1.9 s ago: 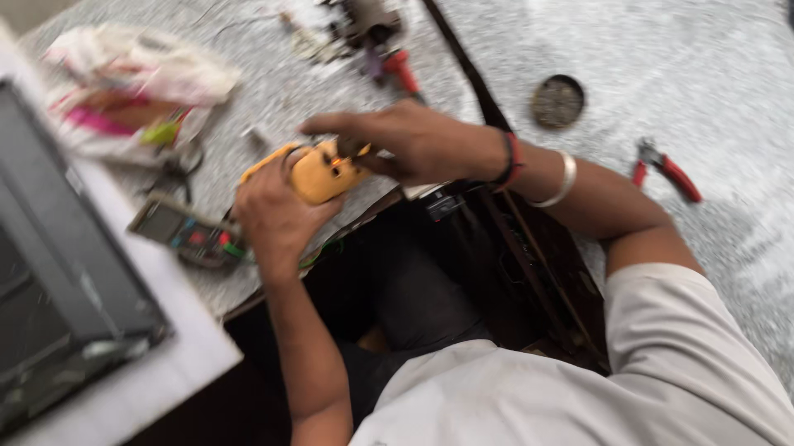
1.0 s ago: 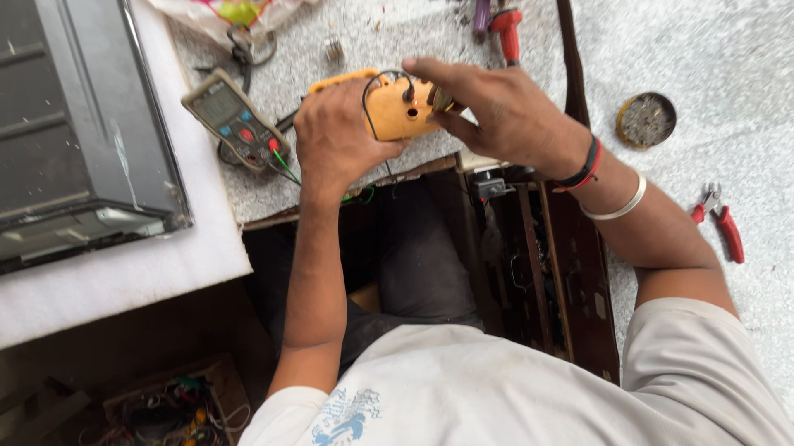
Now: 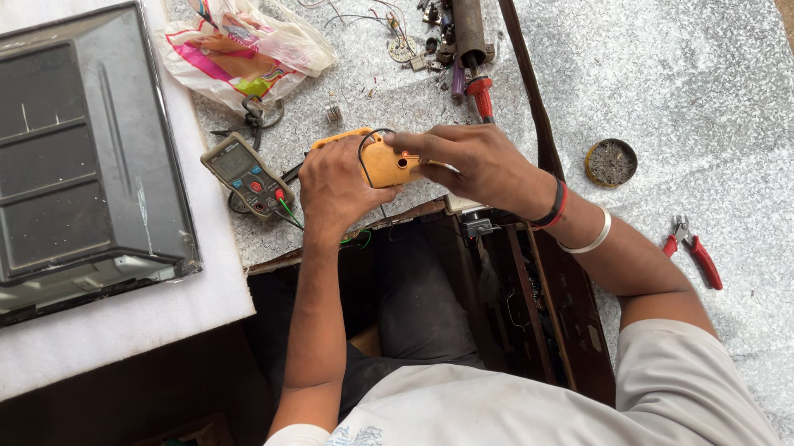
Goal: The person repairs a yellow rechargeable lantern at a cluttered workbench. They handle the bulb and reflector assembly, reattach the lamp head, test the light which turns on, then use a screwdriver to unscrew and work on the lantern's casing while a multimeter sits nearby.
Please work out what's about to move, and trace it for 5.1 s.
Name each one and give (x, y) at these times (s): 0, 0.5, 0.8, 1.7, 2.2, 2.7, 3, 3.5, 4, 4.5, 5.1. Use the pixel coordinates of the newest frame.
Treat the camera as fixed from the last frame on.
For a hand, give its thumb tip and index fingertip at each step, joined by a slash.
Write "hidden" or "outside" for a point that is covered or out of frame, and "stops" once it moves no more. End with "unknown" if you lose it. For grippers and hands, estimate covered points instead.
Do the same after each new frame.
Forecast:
yellow rechargeable lantern: (380, 161) (380, 162) (383, 161) (386, 156) (405, 134) (408, 137) (406, 140) (391, 158) (380, 165) (364, 170) (375, 173)
translucent tester screwdriver: (422, 159) (425, 153) (429, 151) (431, 146) (446, 127) (447, 126) (449, 128) (439, 150) (418, 159) (409, 156) hidden
left hand: (400, 186)/(369, 138) (400, 189)/(369, 139) (400, 188)/(373, 139) (407, 185)/(378, 138) (423, 158)/(395, 119) (423, 164)/(395, 118) (422, 166)/(393, 118) (412, 183)/(383, 134) (400, 188)/(372, 142) (391, 193)/(358, 147) (396, 190)/(366, 153)
right hand: (420, 181)/(392, 142) (421, 171)/(393, 121) (423, 168)/(396, 117) (424, 163)/(396, 115) (442, 143)/(415, 97) (438, 141)/(419, 102) (437, 143)/(417, 110) (433, 164)/(420, 131) (428, 177)/(398, 144) (398, 177)/(414, 156) (493, 79)/(501, 91)

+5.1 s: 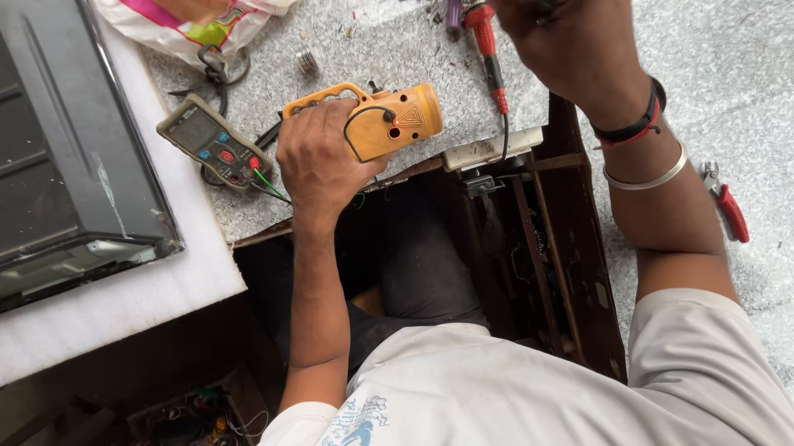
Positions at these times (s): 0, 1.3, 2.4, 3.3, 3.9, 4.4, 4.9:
yellow rechargeable lantern: (365, 128) (388, 120) (387, 138) (395, 130) stops
translucent tester screwdriver: hidden (496, 41) (424, 86) (438, 74) (449, 65) (430, 67) (417, 64)
left hand: (390, 145)/(353, 106) (373, 132)/(287, 93) (388, 159)/(308, 114) (390, 154)/(308, 110) (387, 145)/(318, 103) stops
right hand: (498, 6)/(507, 22) (493, 45)/(485, 38) (408, 108)/(413, 96) (462, 38)/(457, 45) (433, 76)/(438, 27) (419, 79)/(416, 37) (430, 48)/(414, 34)

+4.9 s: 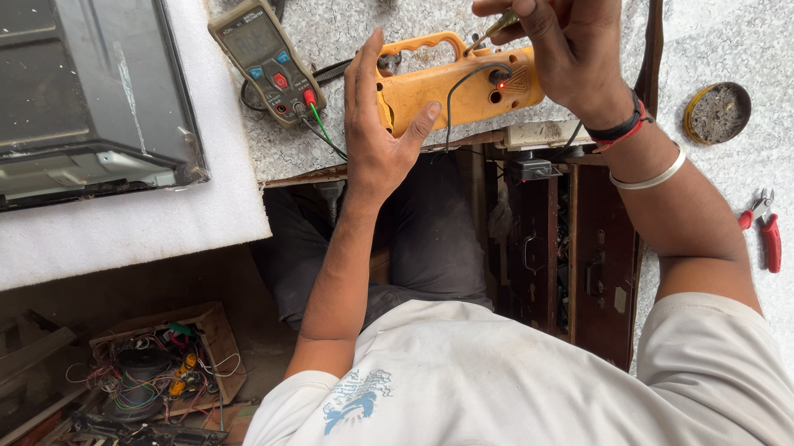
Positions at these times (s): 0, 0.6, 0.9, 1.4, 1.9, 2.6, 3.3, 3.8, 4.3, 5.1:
yellow rechargeable lantern: (457, 89) (456, 89) (456, 90) (456, 91) (454, 93) (443, 91) (442, 89) (441, 89) (428, 56) (451, 29)
translucent tester screwdriver: (502, 22) (520, 18) (499, 44) (490, 50) (491, 48) (487, 45) (482, 43) (476, 51) (486, 51) (499, 51)
left hand: (439, 107)/(377, 43) (439, 107)/(377, 37) (438, 107)/(375, 42) (438, 106)/(373, 38) (437, 106)/(373, 40) (432, 103)/(367, 35) (431, 105)/(371, 37) (429, 103)/(368, 33) (424, 90)/(354, 21) (450, 65)/(431, 21)
right hand: (522, 6)/outside (507, 35)/(514, 8) (482, 62)/(486, 14) (484, 58)/(482, 5) (479, 66)/outside (449, 82)/(439, 25) (457, 57)/outside (453, 62)/outside (473, 66)/(464, 25) (503, 63)/(517, 52)

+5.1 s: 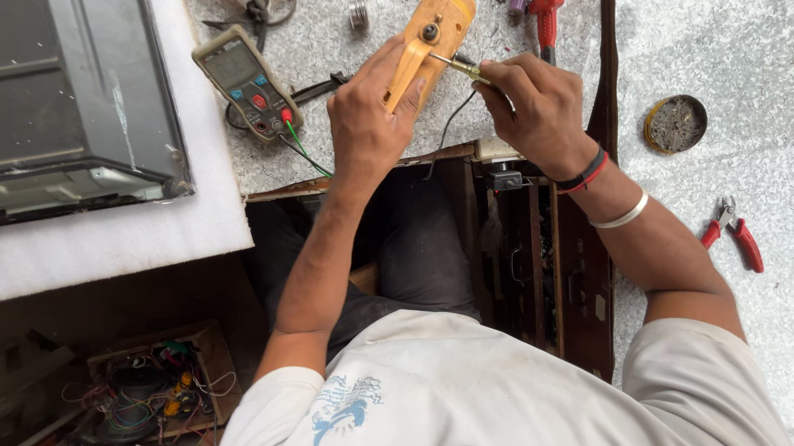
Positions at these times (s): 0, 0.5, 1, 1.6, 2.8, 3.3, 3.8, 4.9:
yellow rechargeable lantern: (424, 52) (423, 53) (420, 55) (423, 54) (403, 70) (407, 71) (401, 71) (421, 73)
translucent tester screwdriver: (469, 71) (481, 80) (469, 88) (470, 83) hidden hidden hidden (456, 86)
left hand: (425, 85)/(406, 45) (419, 83)/(403, 44) (417, 85)/(403, 46) (414, 88)/(402, 47) (368, 109)/(349, 76) (369, 108)/(358, 75) (365, 99)/(362, 69) (401, 111)/(370, 72)
right hand: (474, 82)/(485, 71) (466, 90)/(485, 82) (457, 99)/(478, 86) (462, 96)/(484, 85) unknown

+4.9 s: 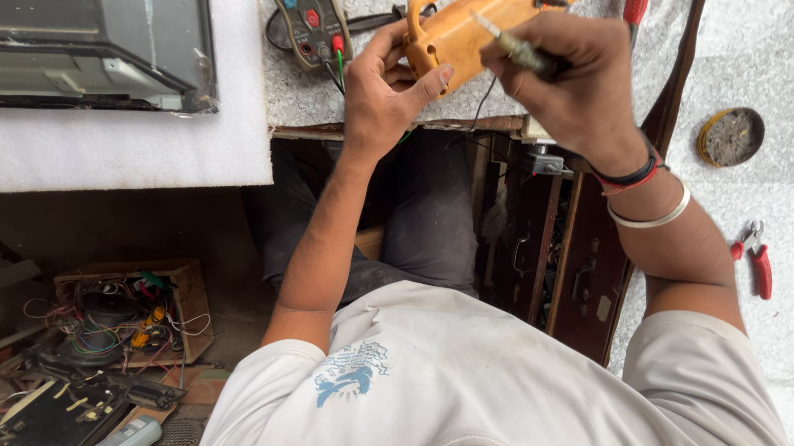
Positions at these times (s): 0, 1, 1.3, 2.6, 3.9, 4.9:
yellow rechargeable lantern: (478, 33) (495, 39) (497, 33) (502, 21) (486, 21) (478, 33)
translucent tester screwdriver: (521, 52) (522, 62) (486, 64) (577, 52) (484, 56) (482, 74)
left hand: (448, 71)/(420, 22) (429, 78)/(420, 25) (443, 72)/(429, 24) (442, 47)/(431, 17) (472, 84)/(424, 44) (472, 94)/(427, 51)
right hand: (498, 61)/(495, 58) (500, 65)/(500, 69) (474, 73)/(477, 60) (568, 59)/(597, 43) (493, 63)/(505, 21) (485, 82)/(504, 38)

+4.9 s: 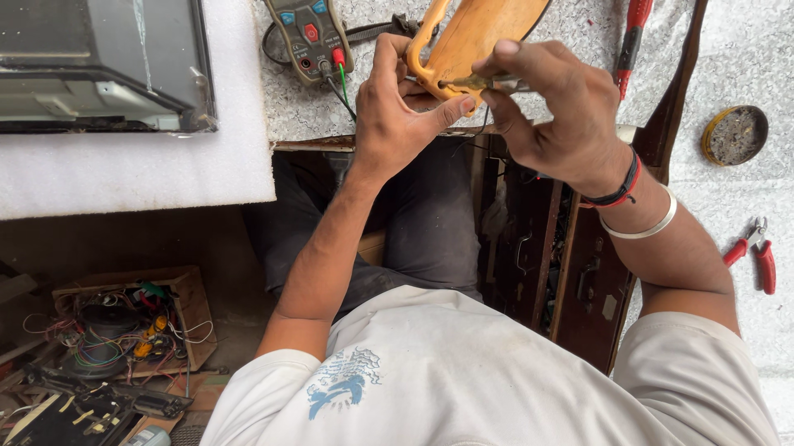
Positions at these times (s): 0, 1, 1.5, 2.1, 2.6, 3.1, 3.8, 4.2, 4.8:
yellow rechargeable lantern: (479, 37) (473, 38) (452, 31) (437, 30) (436, 30) (434, 24) stops
translucent tester screwdriver: (486, 83) (494, 79) (509, 72) (516, 76) (514, 67) (515, 61) (512, 72) (513, 66) (509, 83)
left hand: (474, 99)/(426, 56) (474, 94)/(426, 56) (473, 93)/(417, 56) (476, 87)/(409, 60) (475, 87)/(410, 56) stops
right hand: (488, 88)/(510, 48) (493, 85)/(508, 45) (477, 80)/(518, 21) (478, 81)/outside (477, 73)/outside (474, 76)/outside (474, 79)/outside (481, 74)/outside (475, 84)/(558, 8)

